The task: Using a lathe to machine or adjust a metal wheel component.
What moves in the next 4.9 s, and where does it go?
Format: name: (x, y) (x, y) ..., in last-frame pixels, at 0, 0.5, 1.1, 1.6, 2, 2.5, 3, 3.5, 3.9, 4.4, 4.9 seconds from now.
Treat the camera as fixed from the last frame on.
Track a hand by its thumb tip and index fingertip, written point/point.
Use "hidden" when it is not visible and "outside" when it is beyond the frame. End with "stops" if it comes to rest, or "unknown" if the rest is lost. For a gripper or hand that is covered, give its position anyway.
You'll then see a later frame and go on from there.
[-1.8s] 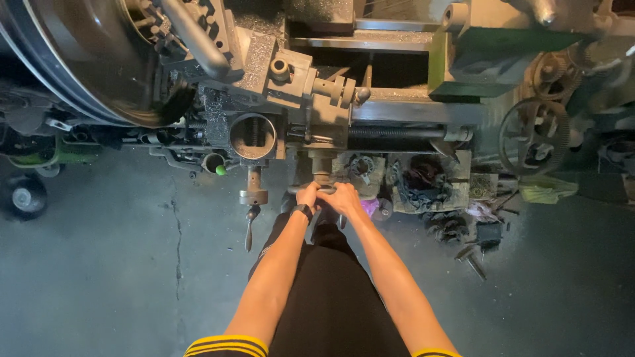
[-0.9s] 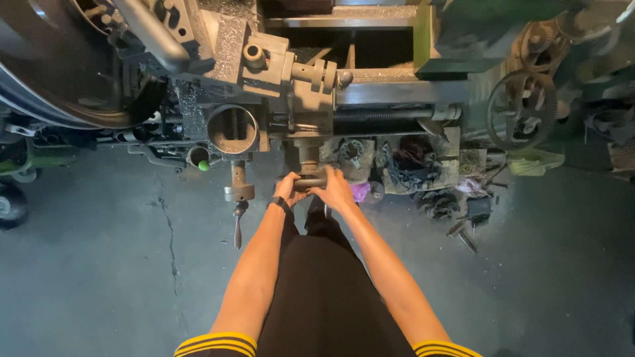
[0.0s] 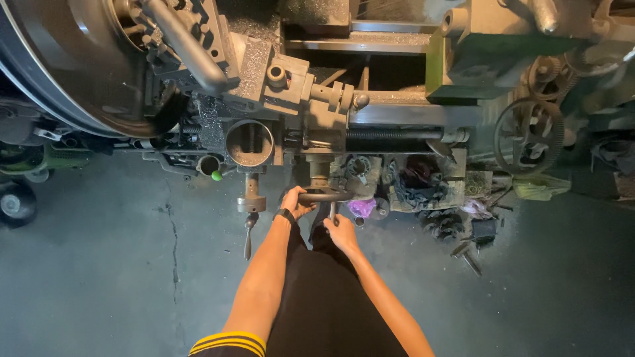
spoked lathe handwheel: (322, 196) (325, 198) (327, 205) (338, 208) (337, 206) (329, 207) (329, 207) (329, 209) (331, 206) (332, 203) (335, 202)
crank handle with round dial: (252, 205) (252, 205) (252, 205) (270, 219) (267, 218) (258, 217) (262, 219) (270, 215) stops
left hand: (303, 188)/(308, 191) (304, 190)/(309, 193) (274, 228)/(269, 220) (276, 234)/(257, 210) (273, 218)/(275, 215) (263, 216)/(264, 219) (270, 216)/(259, 212) (340, 204)/(337, 214) (320, 200)/(324, 204) (314, 196)/(316, 205) (318, 226)/(317, 220)
right hand: (326, 219)/(329, 222) (326, 222)/(329, 225) (319, 213)/(324, 215) (355, 221)/(355, 227) (308, 225)/(302, 227) (370, 206)/(360, 209) (362, 202)/(357, 201) (342, 214)/(353, 208) (353, 210)/(356, 197) (337, 207)/(355, 202) (380, 200)/(391, 200)

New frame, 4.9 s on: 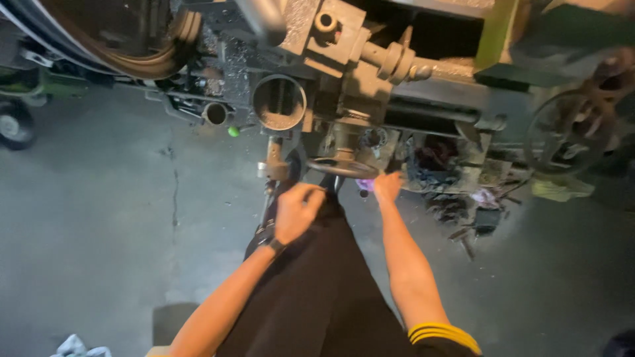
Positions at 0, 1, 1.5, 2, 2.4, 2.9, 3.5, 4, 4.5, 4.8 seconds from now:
spoked lathe handwheel: (343, 168) (343, 168) (343, 168) (340, 168) (342, 171) (336, 156) (345, 157) (346, 157) (347, 160) (355, 160)
left hand: (318, 192)/(317, 186) (281, 183)/(275, 176) (304, 186)/(298, 181) (323, 159)/(326, 164) (320, 156)/(324, 165) (343, 151)/(340, 158) (332, 151)/(336, 157) (340, 151)/(343, 156) (333, 150)/(337, 154) (332, 152)/(336, 155)
right hand: (383, 171)/(394, 171) (262, 197)/(262, 194) (372, 167)/(370, 167) (362, 178)/(371, 165) (354, 180)/(364, 173) (341, 164)/(354, 158) (354, 166)/(364, 160) (346, 164)/(359, 160) (355, 169)/(373, 151) (365, 182)/(369, 180)

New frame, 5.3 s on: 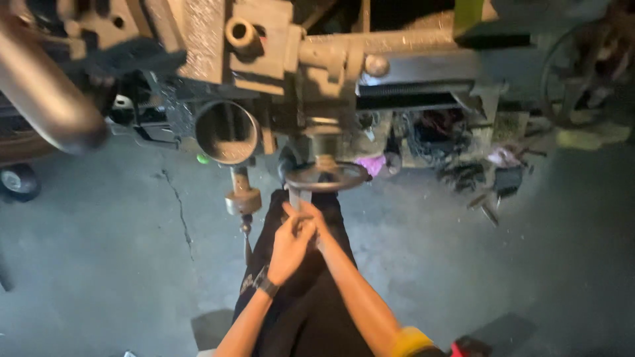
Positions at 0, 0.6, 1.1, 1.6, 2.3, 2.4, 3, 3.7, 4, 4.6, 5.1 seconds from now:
spoked lathe handwheel: (327, 177) (321, 180) (334, 184) (343, 187) (326, 188) stops
left hand: (314, 225)/(315, 220) (295, 221)/(297, 214) (200, 192)/(200, 191) (221, 166)/(212, 164) (49, 163)/(58, 162) (28, 147)/(34, 143) (61, 189)/(89, 191) (63, 200)/(102, 209) (77, 191)/(107, 193) (63, 15)/(72, 16) outside
right hand: (316, 208)/(319, 209) (333, 189)/(332, 191) (315, 208)/(317, 213) (345, 204)/(347, 208) (66, 258)/(78, 240) outside outside/(16, 246) outside outside outside outside

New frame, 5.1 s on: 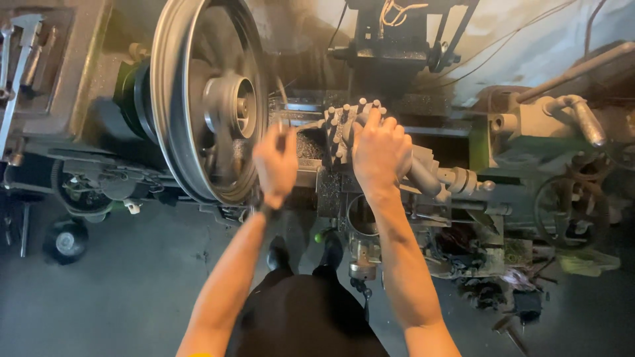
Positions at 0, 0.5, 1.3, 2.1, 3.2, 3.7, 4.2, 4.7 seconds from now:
metal ring sleeve: (367, 215) (367, 215) (367, 215) (367, 215) (367, 215) (367, 215) (361, 209) (256, 151)
left hand: (295, 127)/(287, 120) (305, 231)/(309, 193) (118, 59)/(120, 49) (145, 67)/(150, 74) (147, 72)/(145, 78) (162, 78)/(165, 87) unknown
right hand: (355, 124)/(379, 110) (346, 129)/(369, 123) (220, 211)/(221, 202) (258, 141)/(267, 135) (246, 103)/(264, 100) (267, 172)/(273, 171) (336, 208)/(372, 190) (248, 148)/(267, 135)

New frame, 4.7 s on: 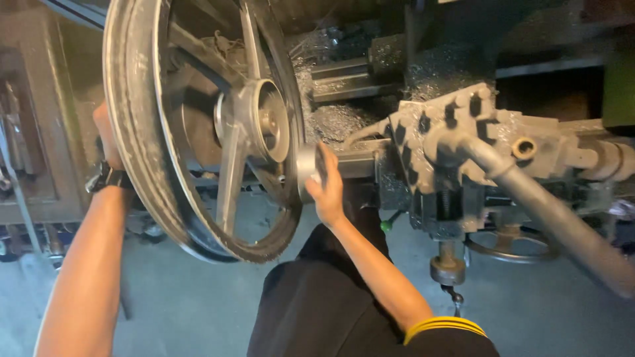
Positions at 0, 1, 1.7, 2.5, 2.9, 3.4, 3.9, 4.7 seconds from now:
metal ring sleeve: (311, 173) (263, 111) (264, 110) (260, 110) (269, 114) stops
small brass hammer: (524, 149) (524, 149) (524, 149) (524, 149) (524, 149) (533, 139) (381, 229) (285, 92)
left hand: (134, 101)/(134, 110) (143, 125)/(146, 130) (142, 97)/(151, 103) (131, 92)/(132, 90) (129, 85)/(130, 77) (147, 83)/(140, 72) (277, 226)/(271, 201) (274, 198)/(279, 170)
right hand: (304, 182)/(320, 144) (254, 123)/(271, 80) (259, 113)/(268, 81) (253, 135)/(272, 81) (295, 156)/(305, 128) (527, 158)/(549, 135) (387, 245)/(395, 214) (289, 105)/(296, 80)

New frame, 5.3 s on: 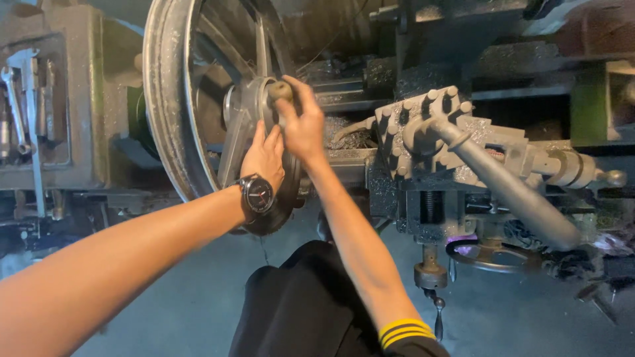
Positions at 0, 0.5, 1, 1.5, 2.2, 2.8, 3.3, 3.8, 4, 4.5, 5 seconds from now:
motorcycle wheel rim: (226, 107) (227, 123) (229, 117) (228, 115) (199, 141) (200, 140) (200, 140) (206, 137) (225, 131) (171, 142) (164, 132)
metal ring sleeve: (268, 107) (275, 126) (279, 123) (280, 122) (269, 117) stops
small brass hammer: (280, 91) (321, 167) (308, 144) (302, 127) (342, 233) (324, 218) (320, 217) (321, 208) (323, 196) (298, 93) (290, 85)
left hand: (268, 183)/(275, 158) (269, 162)/(274, 133) (272, 158)/(278, 128) (272, 160)/(276, 128) (147, 116)/(112, 105) (187, 187)/(200, 180) (119, 157)/(143, 144) (218, 212)/(226, 210) (256, 249)/(254, 227) (144, 137)/(162, 128) (145, 136)/(163, 127)
right hand: (290, 96)/(298, 78) (314, 171)/(321, 158) (312, 146)/(313, 136) (316, 127)/(323, 115) (335, 233)/(340, 219) (315, 224)/(324, 202) (313, 221)/(322, 201) (315, 216)/(322, 197) (318, 204)/(327, 180) (294, 97)/(308, 76) (285, 89)/(289, 76)

